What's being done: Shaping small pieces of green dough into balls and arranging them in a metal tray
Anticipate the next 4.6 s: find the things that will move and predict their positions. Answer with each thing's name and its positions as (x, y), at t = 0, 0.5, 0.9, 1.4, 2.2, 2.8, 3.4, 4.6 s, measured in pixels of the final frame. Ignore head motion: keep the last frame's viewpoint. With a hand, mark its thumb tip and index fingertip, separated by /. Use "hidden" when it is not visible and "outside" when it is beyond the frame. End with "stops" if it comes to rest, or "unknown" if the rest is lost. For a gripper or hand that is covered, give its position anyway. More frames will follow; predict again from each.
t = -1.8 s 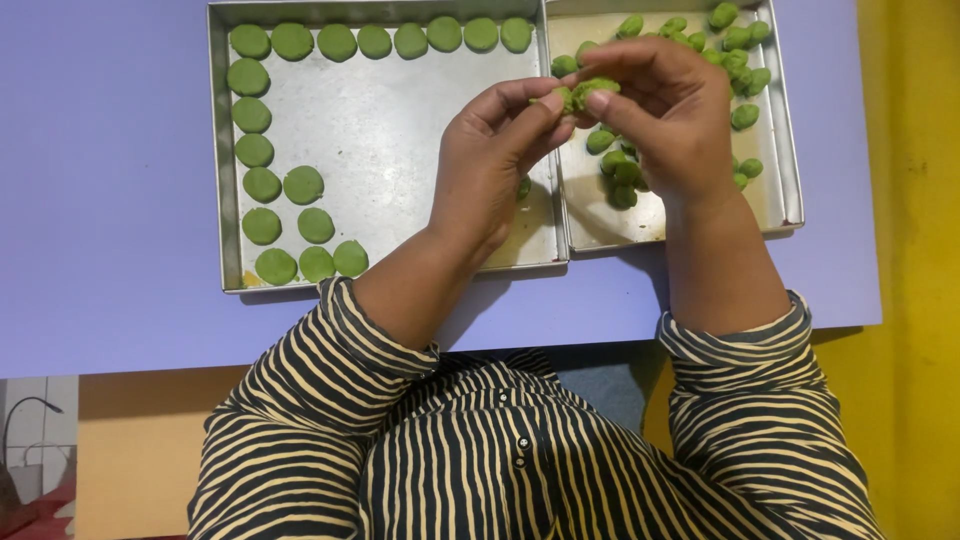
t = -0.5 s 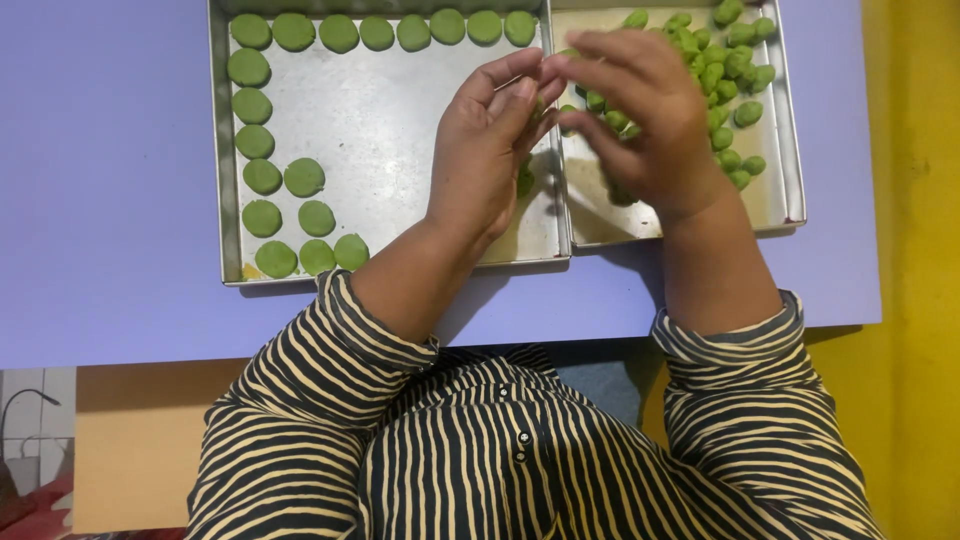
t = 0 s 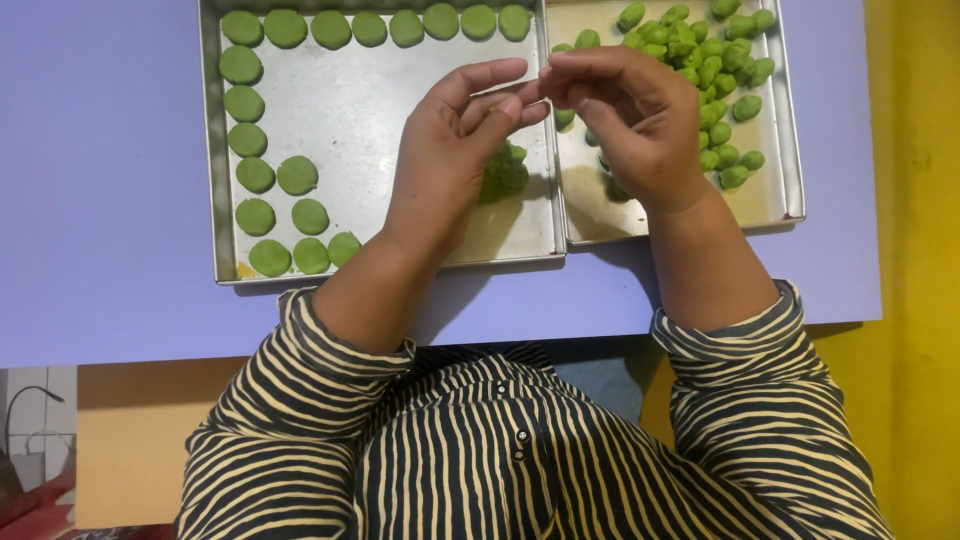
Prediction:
green dough chunk: hidden hidden (500, 164) (504, 171) (540, 96) (516, 94) (472, 74) (509, 93)
left hand: (521, 102)/(522, 69) (481, 183)/(499, 115) (486, 193)/(466, 100) (488, 193)/(482, 112) (512, 97)/outside (502, 76)/(522, 43) (449, 49)/(469, 31) (510, 87)/(525, 59)
right hand: (579, 99)/(557, 63) (528, 156)/(517, 143) (502, 216)/(476, 136) (507, 186)/(495, 165) (537, 121)/(530, 67) (524, 122)/(534, 50) (518, 131)/(511, 111) (531, 100)/(526, 83)

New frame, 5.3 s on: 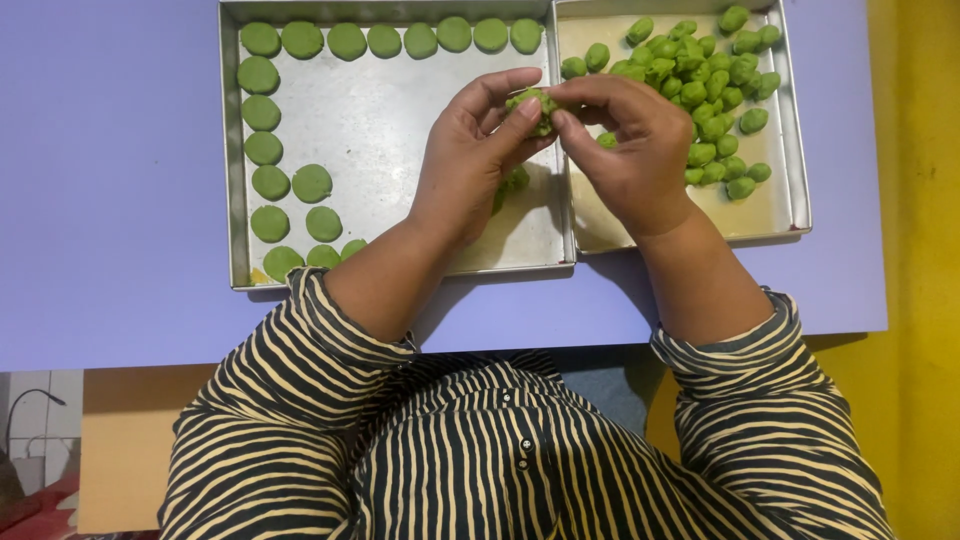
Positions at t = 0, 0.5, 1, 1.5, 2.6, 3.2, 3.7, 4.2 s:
green dough chunk: (533, 110) (521, 102) (526, 103) (516, 102) (519, 119) (523, 121) (506, 109) (501, 105)
small green dough ball: hidden hidden hidden hidden (566, 117) (568, 105) (591, 88) (601, 77)
left hand: (534, 107)/(537, 78) (523, 98)/(525, 73) (527, 103)/(530, 79) (515, 96)/(522, 76) (543, 115)/(550, 107) (542, 114)/(549, 106) (519, 99)/(523, 88) (516, 97)/(521, 83)
right hand: (555, 110)/(555, 92) (550, 118)/(560, 71) (577, 95)/(575, 67) (585, 85)/(582, 67) (555, 119)/(553, 105) (559, 119)/(575, 101) (586, 93)/(591, 69) (600, 77)/(601, 64)

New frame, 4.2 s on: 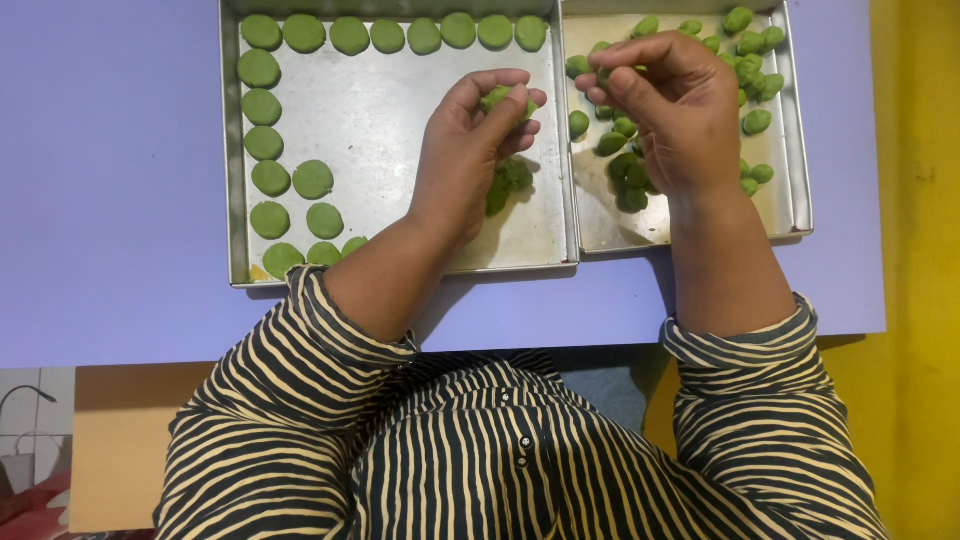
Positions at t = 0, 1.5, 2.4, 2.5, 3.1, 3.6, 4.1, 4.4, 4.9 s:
green dough chunk: (507, 102) (549, 106) (539, 103) (538, 101) (529, 105) (532, 100) (531, 103) (533, 105) (527, 96)
left hand: (523, 94)/(527, 80) (543, 107)/(549, 88) (545, 106)/(553, 87) (549, 103)/(553, 84) (526, 94)/(536, 83) (530, 88)/(538, 77) (531, 93)/(534, 80) (534, 95)/(538, 80) (524, 89)/(532, 71)
right hand: (609, 74)/(609, 62) (580, 104)/(579, 67) (554, 107)/(556, 78) (550, 107)/(552, 89) (584, 73)/(581, 55) (578, 89)/(583, 80) (591, 84)/(597, 66) (592, 83)/(585, 62) (606, 73)/(593, 55)

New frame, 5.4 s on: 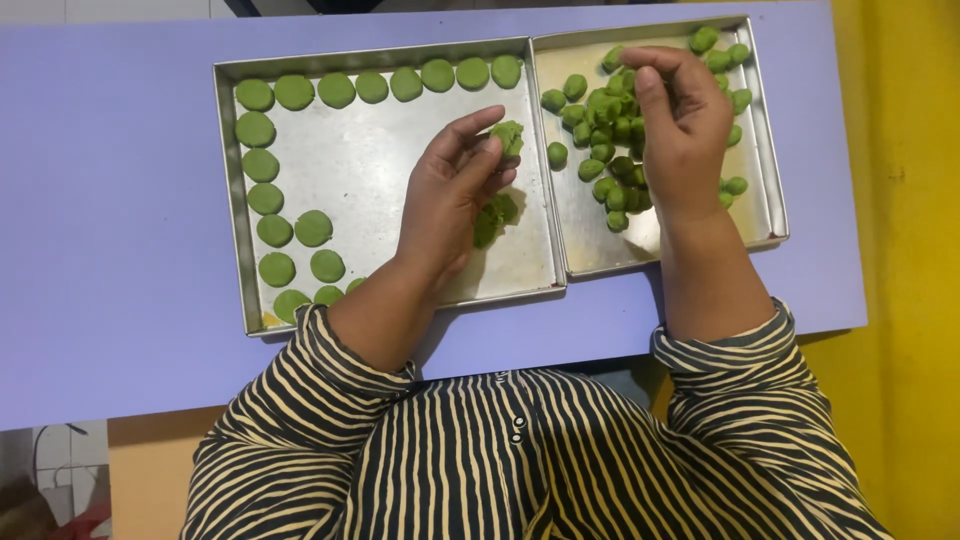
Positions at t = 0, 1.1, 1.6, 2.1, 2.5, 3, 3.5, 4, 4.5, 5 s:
green dough chunk: (506, 139) (538, 156) (524, 152) (529, 157) (516, 153) (507, 144) (488, 138) hidden hidden hidden
green dough lump: (495, 218) (495, 218) (495, 218) (495, 218) (495, 218) (495, 218) (495, 218) (495, 218) (479, 221) (493, 167)
small green dough ball: hidden hidden (542, 145) (540, 154) (549, 135) (572, 120) (587, 106) hidden hidden hidden
left hand: (498, 145)/(497, 114) (523, 158)/(522, 145) (514, 159)/(518, 143) (522, 165)/(522, 153) (511, 156)/(515, 136) (496, 145)/(507, 129) (481, 137)/(482, 126) (437, 125)/(441, 106) (441, 127)/(446, 106) (449, 133)/(444, 105)
right hand: (644, 69)/(628, 58) (527, 167)/(532, 127) (537, 164)/(531, 130) (543, 149)/(537, 134) (570, 125)/(543, 111) (587, 101)/(569, 100) (583, 106)/(579, 88) (597, 90)/(594, 59) (490, 226)/(474, 199) (513, 176)/(503, 145)

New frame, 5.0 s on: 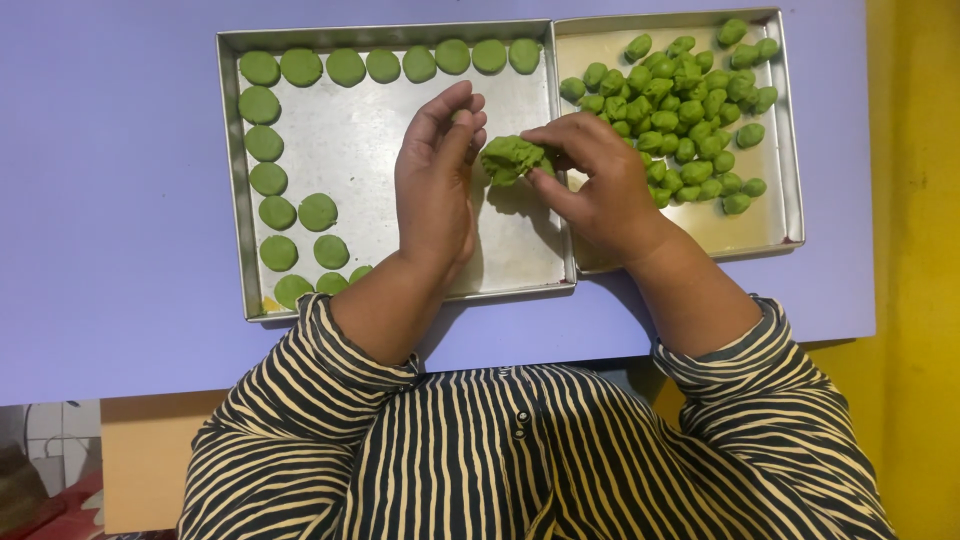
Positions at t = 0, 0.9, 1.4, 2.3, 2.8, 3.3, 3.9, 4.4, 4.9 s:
green dough lump: (511, 159) (522, 148) (477, 152) (478, 175) (496, 181) (494, 169) (491, 154) (499, 166) (498, 179)
oblong green dough piece: hidden hidden (602, 137) (603, 167) (609, 144) (630, 158) (618, 158) (582, 149) (615, 171)
left hand: (468, 120)/(464, 91) (524, 145)/(525, 119) (504, 130)/(506, 126) (456, 98)/(486, 175) (491, 119)/(509, 132) (463, 105)/(477, 179) (517, 133)/(530, 130) (479, 114)/(514, 132) (502, 121)/(524, 136)
right hand: (532, 170)/(524, 136) (545, 159)/(545, 131) (569, 143)/(575, 143) (623, 106)/(582, 156) (595, 129)/(596, 109) (647, 99)/(621, 158) (614, 114)/(612, 151) (596, 132)/(558, 129) (617, 116)/(616, 162)

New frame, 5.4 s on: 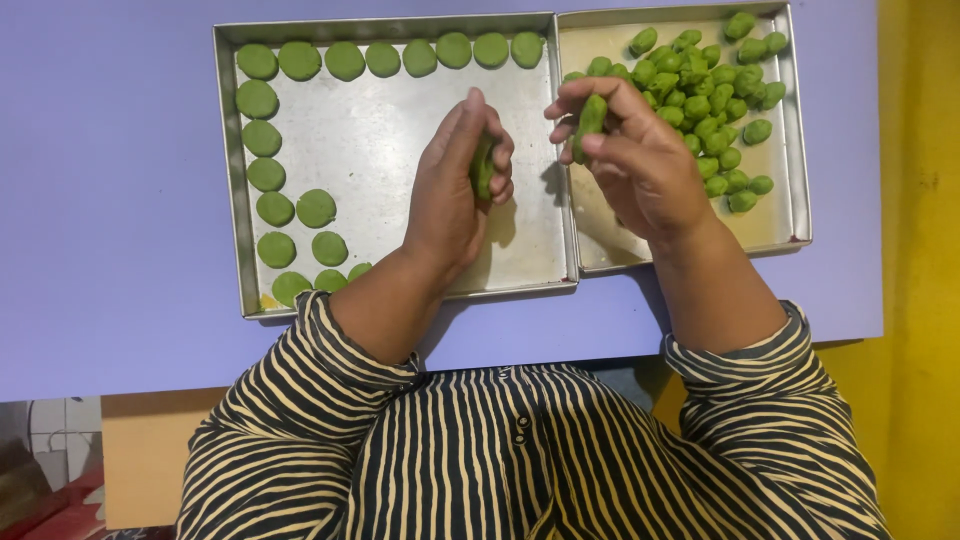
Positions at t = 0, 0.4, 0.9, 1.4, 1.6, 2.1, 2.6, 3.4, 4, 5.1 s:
oblong green dough piece: (590, 126) (565, 138) (542, 149) (538, 156) (541, 158) (530, 136) (524, 128) (543, 153) (543, 151) (522, 134)
small green dough ball: hidden hidden hidden hidden (576, 155) (604, 116) (642, 75) hidden hidden hidden
small green dough ball: hidden hidden hidden hidden hidden hidden hidden hidden (578, 144) (600, 122)
left hand: (477, 99)/(495, 137) (539, 141)/(531, 108) (548, 155)/(526, 128) (550, 156)/(532, 140) (549, 153)/(532, 141) (522, 139)/(519, 121) (521, 138)/(516, 112) (547, 160)/(536, 134) (545, 153)/(540, 132) (532, 141)/(529, 118)
right hand: (588, 147)/(566, 98) (550, 162)/(568, 117) (540, 168)/(551, 128) (544, 170)/(555, 144) (558, 164)/(570, 137) (595, 122)/(601, 104) (640, 78)/(654, 67) (538, 169)/(539, 137) (574, 149)/(574, 119) (596, 120)/(595, 108)

